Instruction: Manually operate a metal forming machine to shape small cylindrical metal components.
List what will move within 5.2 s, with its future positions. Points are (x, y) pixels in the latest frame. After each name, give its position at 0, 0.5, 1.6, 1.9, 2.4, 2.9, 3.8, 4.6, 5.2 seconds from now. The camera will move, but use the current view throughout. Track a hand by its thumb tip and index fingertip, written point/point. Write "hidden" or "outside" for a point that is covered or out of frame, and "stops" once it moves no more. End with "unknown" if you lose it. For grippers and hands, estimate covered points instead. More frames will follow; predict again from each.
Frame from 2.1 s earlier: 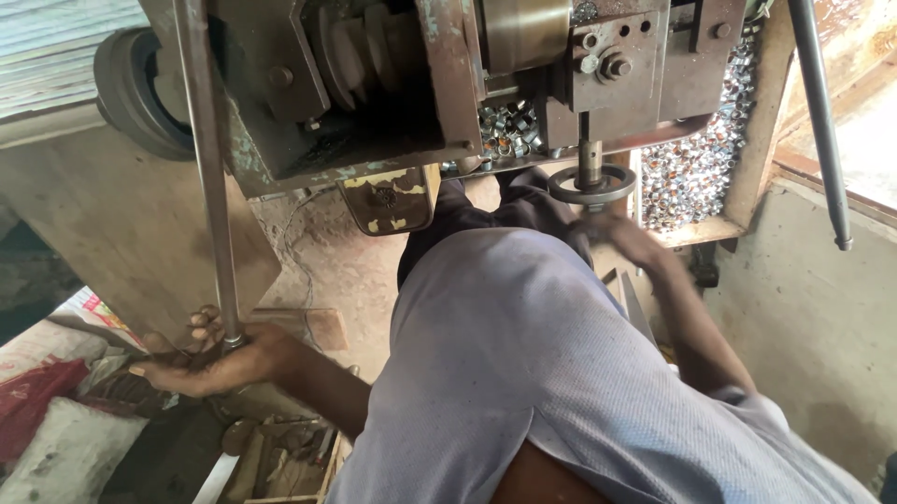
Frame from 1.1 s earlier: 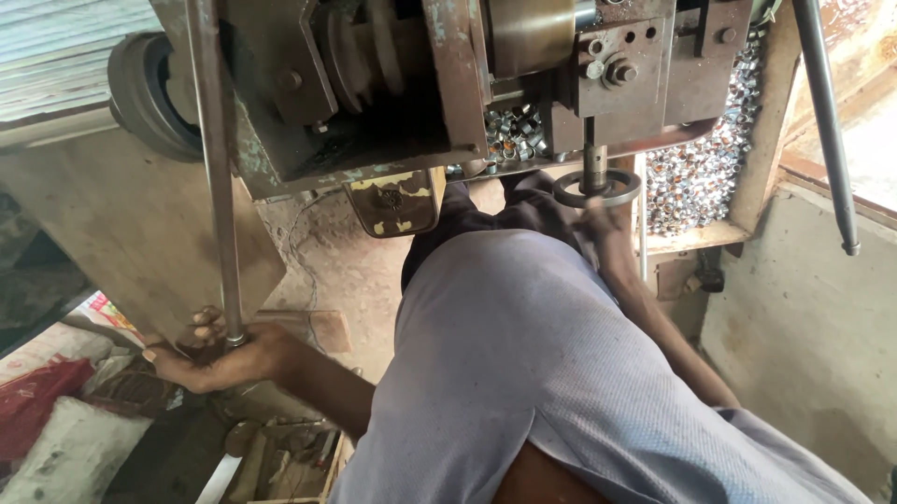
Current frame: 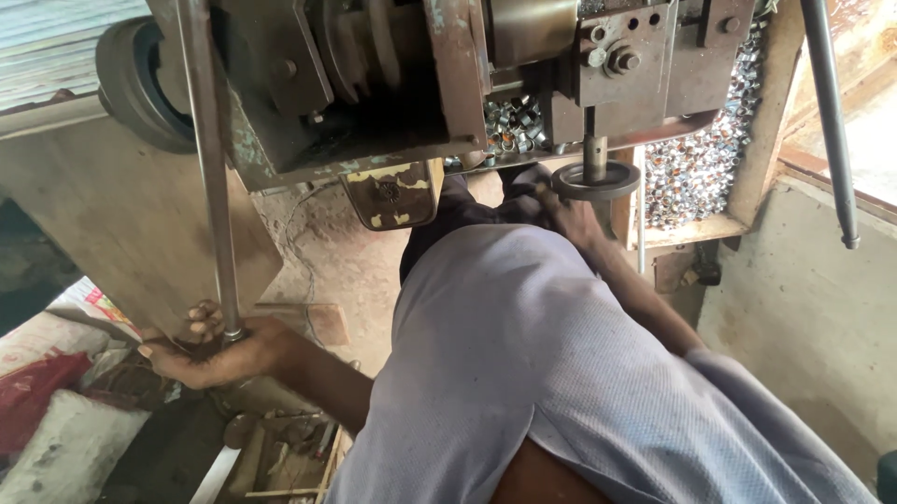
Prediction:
left hand: (195, 329)/(157, 345) (216, 316)/(170, 357) (195, 331)/(150, 352) (197, 325)/(153, 351) (207, 306)/(153, 352) (215, 309)/(164, 358) (196, 343)/(148, 361) (171, 367)/(160, 331) (211, 311)/(156, 355)
right hand: (559, 190)/(561, 193) (565, 191)/(561, 193) (671, 171)/(625, 180) (674, 167)/(630, 198) (563, 196)/(559, 198) (549, 197)/(555, 194) (597, 199)/(586, 205) (670, 168)/(633, 204) (601, 215)/(582, 219)

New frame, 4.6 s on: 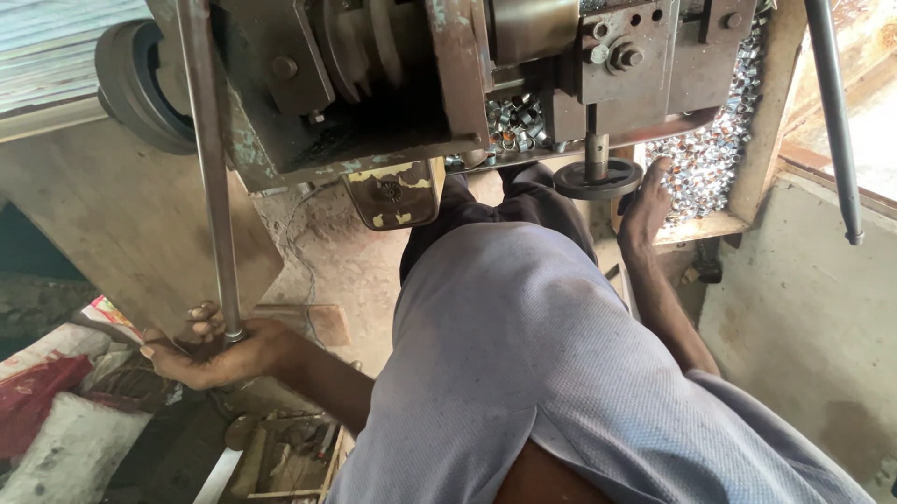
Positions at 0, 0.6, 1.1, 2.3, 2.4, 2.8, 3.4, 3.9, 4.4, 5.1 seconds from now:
left hand: (167, 365)/(155, 329) (207, 308)/(151, 352) (200, 304)/(150, 349) (160, 361)/(156, 326) (165, 365)/(154, 330) (225, 303)/(158, 351) (216, 311)/(168, 358) (204, 331)/(155, 349) (184, 363)/(152, 336) (195, 327)/(148, 349)
right hand: (669, 165)/(632, 202) (600, 212)/(581, 217) (550, 194)/(551, 202) (678, 168)/(648, 205) (681, 167)/(649, 202) (570, 184)/(566, 194) (576, 188)/(569, 182) (615, 191)/(612, 179) (657, 172)/(615, 177) (670, 168)/(625, 193)

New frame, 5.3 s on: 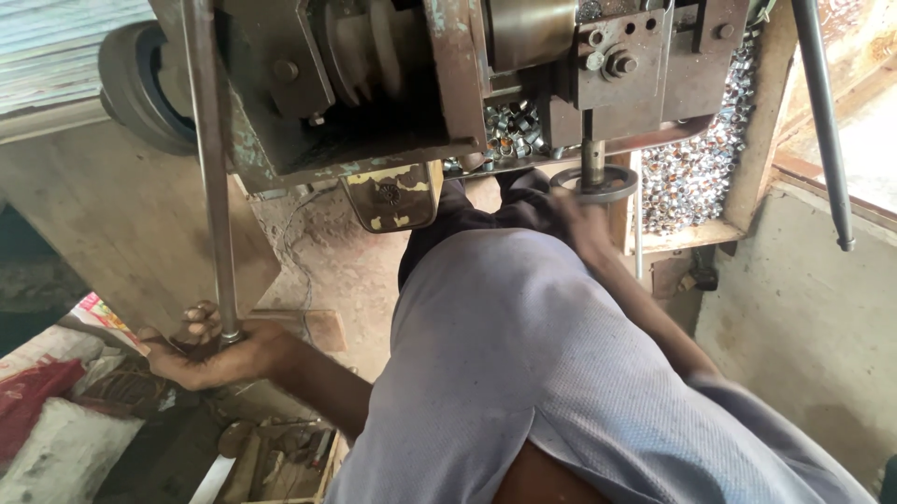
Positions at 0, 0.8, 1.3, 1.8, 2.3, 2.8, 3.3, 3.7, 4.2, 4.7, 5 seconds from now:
left hand: (187, 350)/(151, 346) (204, 301)/(150, 347) (173, 346)/(138, 339) (164, 365)/(146, 326) (169, 361)/(150, 326) (204, 308)/(158, 347) (199, 313)/(150, 349) (189, 329)/(148, 345) (196, 335)/(147, 340) (181, 351)/(149, 336) (174, 356)/(152, 330)
right hand: (561, 194)/(559, 208) (567, 191)/(562, 189) (553, 206)/(554, 195) (671, 174)/(635, 205) (665, 167)/(624, 203) (621, 201)/(605, 212) (564, 184)/(558, 186) (581, 194)/(584, 179) (672, 170)/(629, 193) (673, 165)/(633, 199) (558, 196)/(559, 190)

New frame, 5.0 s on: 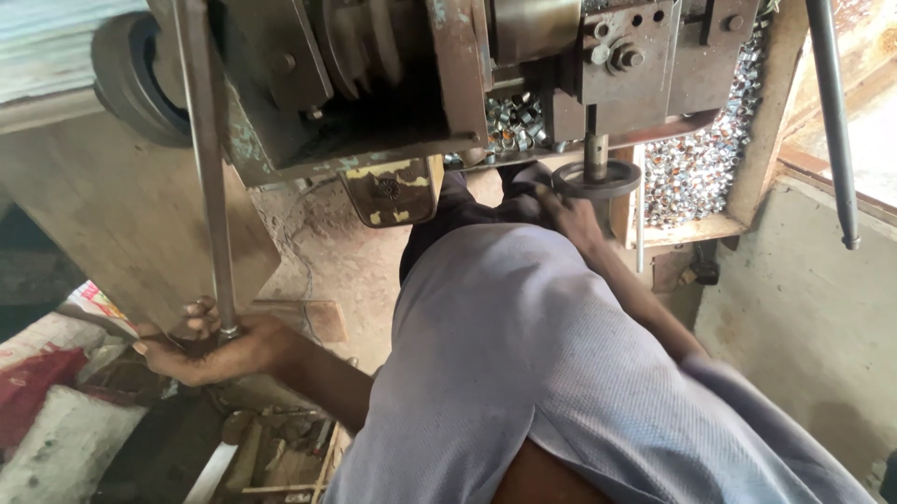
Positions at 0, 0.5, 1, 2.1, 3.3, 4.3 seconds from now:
left hand: (173, 356)/(152, 330) (208, 313)/(158, 361) (196, 307)/(145, 352) (172, 362)/(148, 329) (202, 303)/(143, 346) (157, 363)/(148, 326)
right hand: (559, 193)/(559, 187) (556, 203)/(557, 178) (607, 203)/(596, 197) (677, 164)/(630, 189) (550, 204)/(550, 203) (673, 166)/(632, 196)

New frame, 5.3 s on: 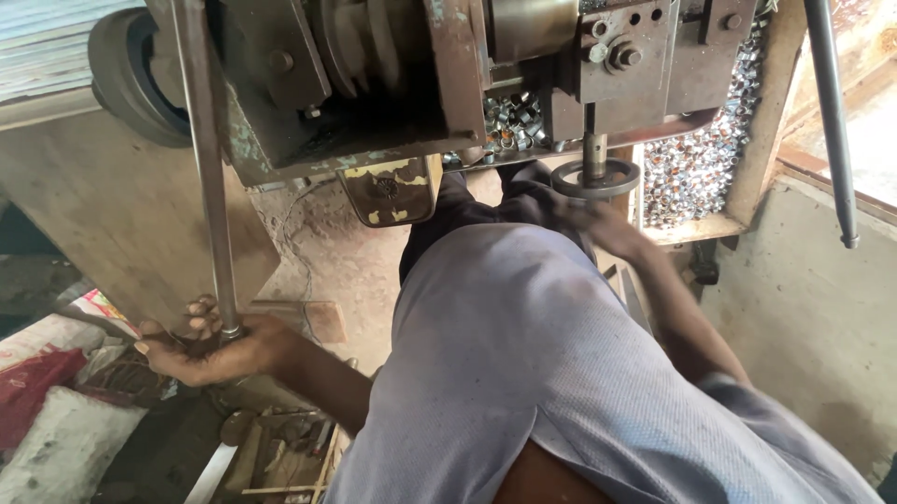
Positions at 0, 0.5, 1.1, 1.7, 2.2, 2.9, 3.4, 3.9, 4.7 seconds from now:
left hand: (170, 359)/(158, 320) (157, 355)/(140, 312) (177, 345)/(142, 328) (168, 360)/(146, 321) (193, 317)/(140, 345) (193, 330)/(139, 346) (175, 340)/(138, 336) (169, 361)/(146, 323) (180, 332)/(132, 340)
right hand: (570, 213)/(560, 204) (560, 205)/(555, 195) (658, 174)/(615, 180) (679, 162)/(634, 193) (580, 182)/(582, 182) (554, 198)/(565, 194) (580, 196)/(574, 198) (672, 164)/(626, 192) (625, 183)/(613, 193)

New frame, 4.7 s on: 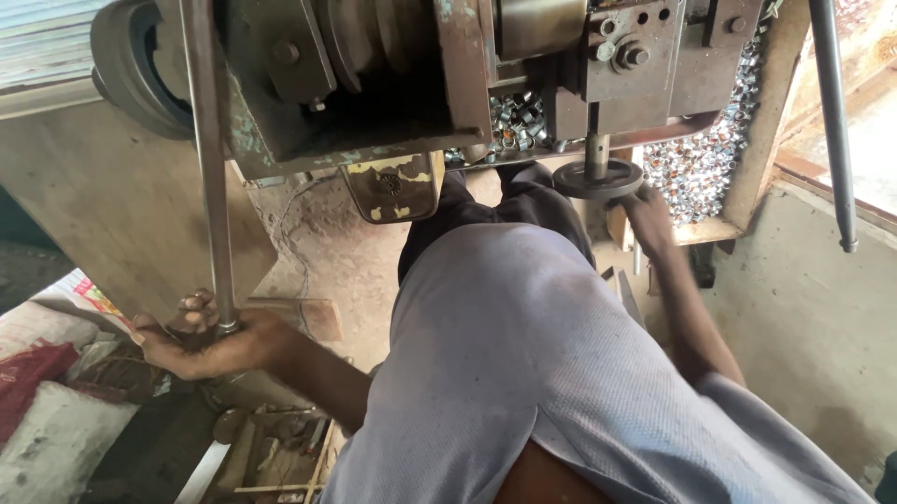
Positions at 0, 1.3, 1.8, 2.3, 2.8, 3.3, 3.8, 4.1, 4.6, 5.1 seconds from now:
left hand: (179, 330)/(131, 338) (207, 300)/(149, 339) (173, 353)/(147, 325) (178, 342)/(145, 333) (221, 307)/(174, 347) (197, 311)/(147, 339) (182, 341)/(141, 334) (194, 342)/(155, 333) (204, 315)/(156, 336) (226, 306)/(176, 348)
right hand: (624, 185)/(612, 194) (660, 174)/(614, 180) (676, 165)/(625, 189) (588, 185)/(583, 193) (590, 184)/(571, 179) (594, 181)/(591, 179) (673, 171)/(629, 184) (678, 164)/(626, 187) (571, 184)/(571, 184) (585, 188)/(571, 182)

